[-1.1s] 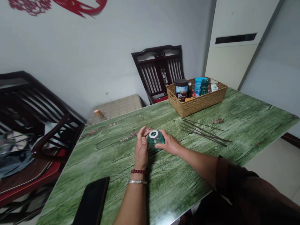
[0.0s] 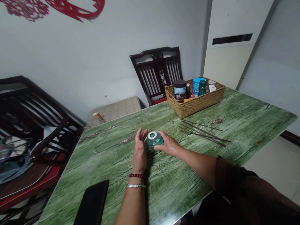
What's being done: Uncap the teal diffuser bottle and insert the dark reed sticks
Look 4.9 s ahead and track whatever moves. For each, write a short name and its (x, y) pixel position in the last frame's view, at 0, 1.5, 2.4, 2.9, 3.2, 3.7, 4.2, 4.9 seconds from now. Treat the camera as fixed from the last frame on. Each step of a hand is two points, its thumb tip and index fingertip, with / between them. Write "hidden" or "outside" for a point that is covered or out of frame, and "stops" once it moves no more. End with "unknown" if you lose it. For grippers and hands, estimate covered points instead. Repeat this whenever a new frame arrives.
teal glass diffuser bottle: (154, 141) (155, 141) (154, 140) (156, 140) (156, 139) (157, 139) (161, 142) (161, 140)
silver ring cap: (152, 136) (152, 135) (133, 150) (137, 153) stops
dark reed stick: hidden hidden hidden hidden hidden (200, 132) (199, 123) (156, 116)
left hand: (140, 140)/(142, 129) (150, 142)/(142, 128) (138, 152)/(136, 147) (151, 136)/(141, 130) (163, 141)/(151, 130) (164, 141)/(154, 131) (168, 144)/(158, 133) (169, 145)/(159, 133)
right hand: (155, 149)/(155, 133) (154, 149)/(154, 134) (154, 150)/(154, 133) (163, 137)/(161, 127) (203, 123)/(201, 125) (202, 135)/(201, 133) (195, 122)/(195, 123) (158, 122)/(161, 122)

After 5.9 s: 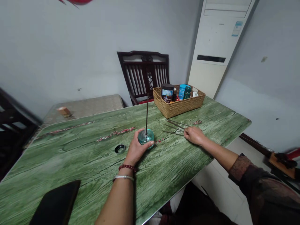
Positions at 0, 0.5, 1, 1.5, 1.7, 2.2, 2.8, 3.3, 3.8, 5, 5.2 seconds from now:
dark reed stick: (183, 135) (166, 99) (137, 114) (128, 122) stops
dark reed stick: hidden hidden hidden (186, 129) (186, 131) (169, 101) (153, 105) (153, 117) (144, 118) stops
dark reed stick: hidden hidden hidden hidden hidden hidden hidden (189, 131) (186, 129) (178, 121) (168, 110)
right hand: (186, 134)/(186, 136) (160, 109)/(161, 108) (144, 127)/(145, 124) (185, 131)/(184, 131) (185, 132)/(184, 132) (166, 108)/(166, 107) (149, 111)/(152, 110) (149, 126)/(149, 124) (189, 128)/(188, 130) (177, 127)/(178, 125) (163, 119)/(164, 118)

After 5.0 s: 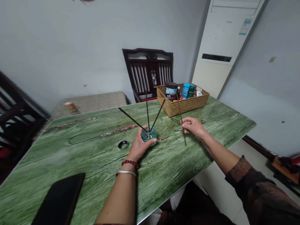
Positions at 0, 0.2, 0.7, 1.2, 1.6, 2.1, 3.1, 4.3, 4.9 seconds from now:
dark reed stick: (181, 120) (171, 108) (149, 103) (139, 114) stops
dark reed stick: hidden hidden hidden (185, 126) (186, 127) (180, 130) (148, 101) (140, 116) (140, 116)
dark reed stick: (187, 123) (187, 123) (187, 123) (187, 123) (187, 123) (187, 123) hidden (179, 114) (151, 109)
right hand: (180, 126)/(181, 124) (166, 117)/(168, 116) (147, 119)/(148, 117) (180, 118)/(179, 119) (189, 128)/(189, 129) (184, 131)/(182, 131) (148, 113)/(148, 111) (180, 119)/(180, 118) (148, 115)/(151, 114)

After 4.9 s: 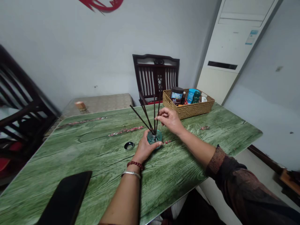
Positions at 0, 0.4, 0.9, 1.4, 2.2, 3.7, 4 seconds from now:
teal glass diffuser bottle: (155, 137) (155, 137) (158, 138) (156, 131) (151, 118) (146, 122) (151, 141)
dark reed stick: (154, 114) (154, 114) (155, 113) (152, 107) (147, 97) (141, 101) (148, 111)
dark reed stick: (142, 119) (142, 119) (140, 119) (137, 113) (138, 100) (132, 105) (138, 118)
dark reed stick: (155, 117) (155, 117) (157, 115) (153, 109) (147, 99) (141, 103) (148, 113)
dark reed stick: (146, 116) (146, 116) (143, 117) (140, 111) (139, 98) (133, 103) (139, 115)
dark reed stick: (148, 117) (148, 117) (142, 118) (139, 112) (140, 99) (134, 103) (140, 114)
dark reed stick: (158, 112) (151, 117) (148, 116) (147, 109) (148, 98) (141, 102) (148, 112)
left hand: (162, 142)/(155, 132) (161, 143)/(154, 132) (158, 142)/(151, 135) (154, 133)/(148, 127) (129, 119)/(126, 114) (152, 120)/(146, 113) (155, 136)/(153, 128)
right hand: (156, 118)/(159, 117) (167, 130)/(166, 128) (169, 134)/(167, 133) (168, 133)/(166, 133) (170, 128)/(171, 126) (157, 118)/(159, 114) (142, 133)/(146, 120)

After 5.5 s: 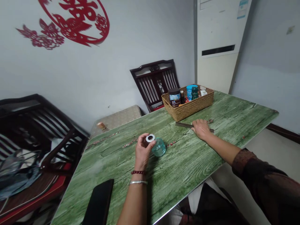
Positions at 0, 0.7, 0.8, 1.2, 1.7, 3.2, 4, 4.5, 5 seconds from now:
silver ring cap: (150, 138) (154, 141) (154, 141) (154, 142) hidden (155, 141) (152, 143) (155, 142) (156, 142)
left hand: (155, 140)/(149, 135) (159, 145)/(153, 139) stops
right hand: (193, 128)/(193, 127) (157, 157)/(154, 141) stops

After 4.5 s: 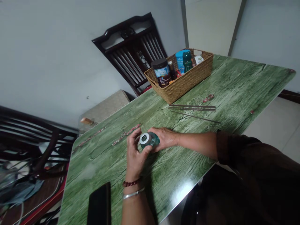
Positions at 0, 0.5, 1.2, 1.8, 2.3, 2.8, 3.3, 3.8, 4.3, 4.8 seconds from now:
left hand: (151, 144)/(142, 131) (150, 142)/(145, 130) (151, 142)/(148, 131) (149, 138)/(149, 130) (111, 172)/(123, 174) (143, 158)/(139, 172) (137, 151)/(132, 155) (147, 139)/(142, 126) (148, 137)/(140, 130) (149, 140)/(137, 131)
right hand: (151, 153)/(147, 136) (151, 153)/(148, 136) (152, 152)/(148, 135) (151, 148)/(147, 133) (164, 112)/(175, 119) (167, 132)/(177, 136) (164, 136)/(177, 139) (153, 149)/(148, 129) (149, 151)/(144, 130) (149, 150)/(145, 132)

